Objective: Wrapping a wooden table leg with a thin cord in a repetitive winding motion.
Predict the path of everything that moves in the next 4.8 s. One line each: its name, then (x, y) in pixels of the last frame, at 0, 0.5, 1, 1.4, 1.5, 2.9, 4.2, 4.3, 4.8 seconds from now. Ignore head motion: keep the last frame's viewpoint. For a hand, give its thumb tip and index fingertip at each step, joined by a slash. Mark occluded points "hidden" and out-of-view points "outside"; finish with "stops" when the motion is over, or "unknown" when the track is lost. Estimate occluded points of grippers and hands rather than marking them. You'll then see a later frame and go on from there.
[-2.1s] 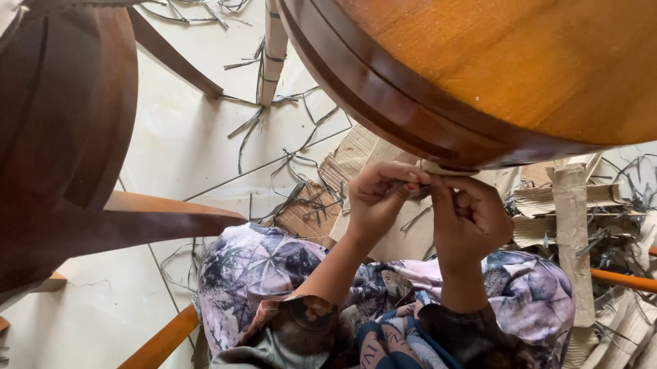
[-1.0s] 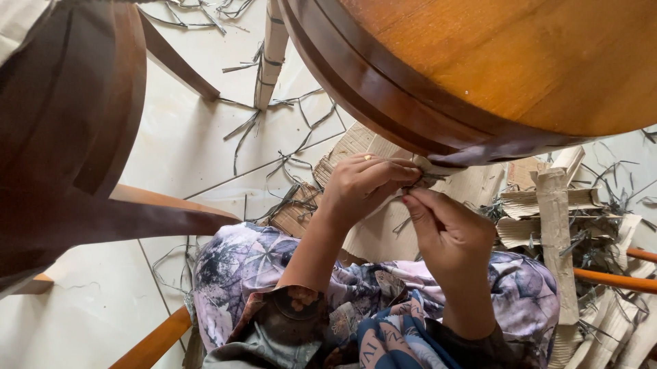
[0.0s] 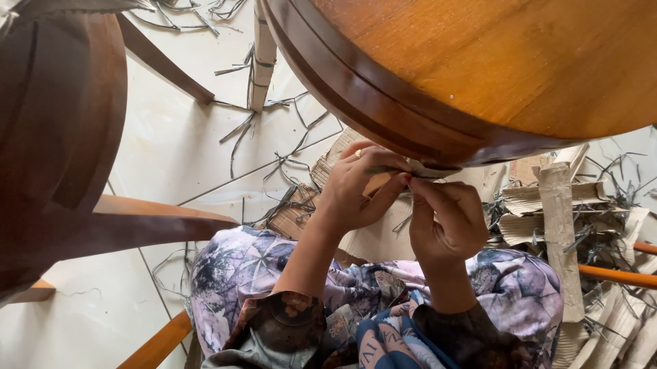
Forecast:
thin grey cord: (403, 222) (403, 222) (403, 222) (403, 222) (403, 222) (403, 222) (403, 222) (403, 222) (449, 213)
left hand: (406, 175)/(406, 168) (407, 182)/(397, 175) (404, 185)/(392, 188) (407, 188)/(393, 161) (407, 189)/(393, 153) (382, 160)/(364, 155) (356, 223)/(339, 202) (358, 221)/(342, 201) (351, 218)/(334, 200)
right hand: (420, 178)/(412, 182) (424, 178)/(418, 177) (417, 180)/(412, 179) (416, 184)/(415, 185) (416, 185)/(415, 184) (457, 189)/(460, 194) (431, 236)/(431, 216) (432, 249)/(432, 235) (400, 219)/(401, 216)

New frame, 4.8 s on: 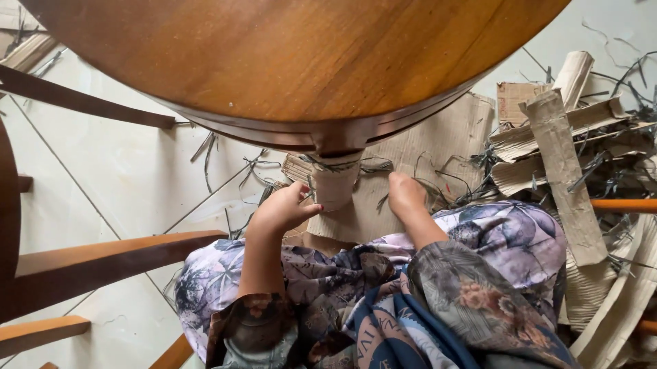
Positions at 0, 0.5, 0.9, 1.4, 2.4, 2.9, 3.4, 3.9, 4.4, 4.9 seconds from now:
thin grey cord: (394, 189) (344, 209) (323, 244) (271, 288) (242, 237) (272, 230) (266, 228) (245, 234) (157, 328) (162, 329)
left hand: (322, 208)/(306, 193) (361, 230)/(352, 213) (333, 220)/(343, 221) (287, 208)/(298, 209) (326, 169)/(306, 138) (332, 172)/(310, 123) (328, 168)/(323, 145) (324, 171)/(319, 173) (339, 204)/(350, 198) (344, 209)/(353, 225)
right hand: (392, 192)/(393, 188) (372, 199)/(367, 197) (369, 223)/(371, 218) (459, 228)/(460, 223) (366, 158)/(360, 164) (369, 157)/(358, 156) (363, 154)/(356, 150) (384, 177)/(384, 175) (357, 220)/(353, 216) (369, 218)/(375, 195)

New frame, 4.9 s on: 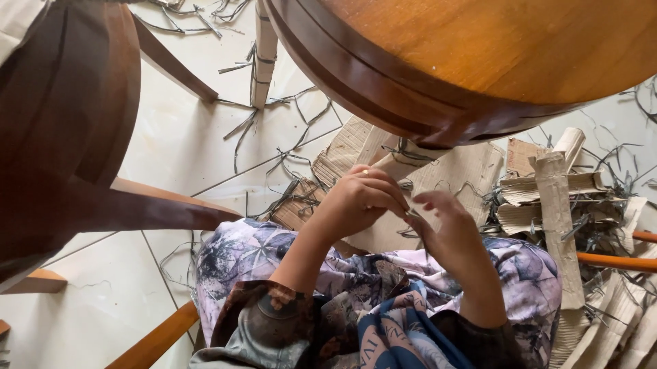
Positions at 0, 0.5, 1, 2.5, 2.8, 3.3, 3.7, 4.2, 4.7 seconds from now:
thin grey cord: (409, 208) (421, 204) (415, 199) (409, 164) (402, 182) (411, 181) (401, 187) stops
left hand: (396, 203)/(406, 218) (406, 217)/(407, 215) (379, 187)/(382, 186) (362, 159)/(360, 159) (386, 202)/(387, 198) (402, 186)/(412, 182) (396, 185)/(403, 185) (391, 190)/(399, 192) (389, 192)/(396, 195)
right hand: (408, 220)/(414, 201) (410, 214)/(407, 208) (459, 228)/(455, 223) (425, 159)/(426, 171) (416, 177)/(418, 177) (397, 196)/(396, 198) (406, 189)/(405, 177) (401, 186)/(403, 179) (405, 180)/(400, 174)

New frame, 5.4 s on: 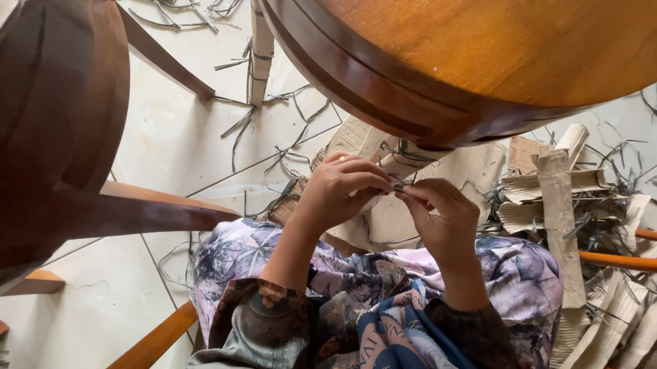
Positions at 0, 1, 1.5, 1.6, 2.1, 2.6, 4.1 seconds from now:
thin grey cord: (397, 186) (394, 175) (397, 172) (403, 175) (400, 175) (399, 181) (409, 179)
left hand: (385, 188)/(389, 191) (364, 168)/(365, 169) (370, 167)/(367, 167) (378, 173)/(376, 173) (388, 186)/(387, 187) (395, 188)/(392, 190) (408, 189)/(410, 183)
right hand: (400, 191)/(403, 188) (408, 200)/(413, 208) (418, 195)/(423, 202) (417, 194)/(423, 201) (415, 196)/(421, 203) (412, 198)/(419, 203) (389, 213)/(398, 220)

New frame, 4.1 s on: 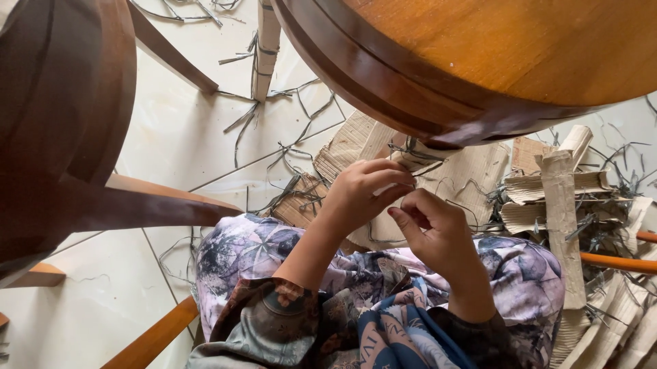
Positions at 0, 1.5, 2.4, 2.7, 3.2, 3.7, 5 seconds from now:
thin grey cord: (415, 176) (407, 181) (405, 180) (404, 180) stops
left hand: (414, 186)/(416, 181) (402, 179)/(407, 175) (399, 177)/(406, 174) (399, 176)/(406, 172) (401, 183)/(412, 176) (394, 180)/(407, 172) (399, 187)/(382, 175)
right hand: (394, 210)/(403, 217) (409, 183)/(415, 182) (409, 183)/(409, 182) (405, 184)/(405, 182) (404, 184)/(402, 182) (402, 181)/(398, 181) (407, 191)/(405, 185)

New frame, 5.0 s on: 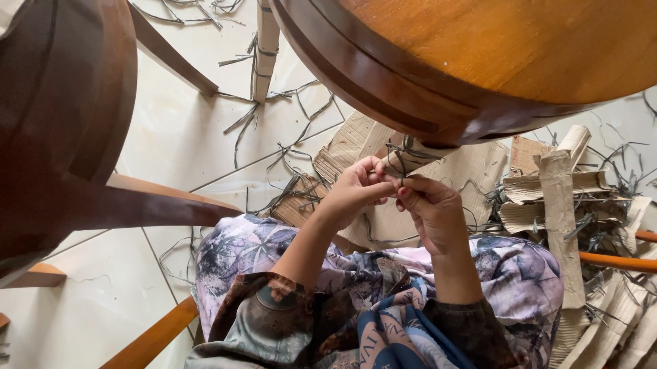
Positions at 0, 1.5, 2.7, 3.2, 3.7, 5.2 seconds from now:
thin grey cord: (400, 174) (396, 171) (392, 176) (395, 175) (395, 179) (360, 179)
left hand: (396, 186)/(380, 174) (397, 181)/(385, 165) (393, 189)/(383, 162) (394, 188)/(383, 159) (381, 182)/(377, 170) (356, 233)/(346, 221)
right hand: (405, 190)/(403, 184) (398, 184)/(400, 182) (398, 185)/(397, 182) (398, 190)/(399, 187) (402, 185)/(402, 182) (421, 242)/(418, 234)

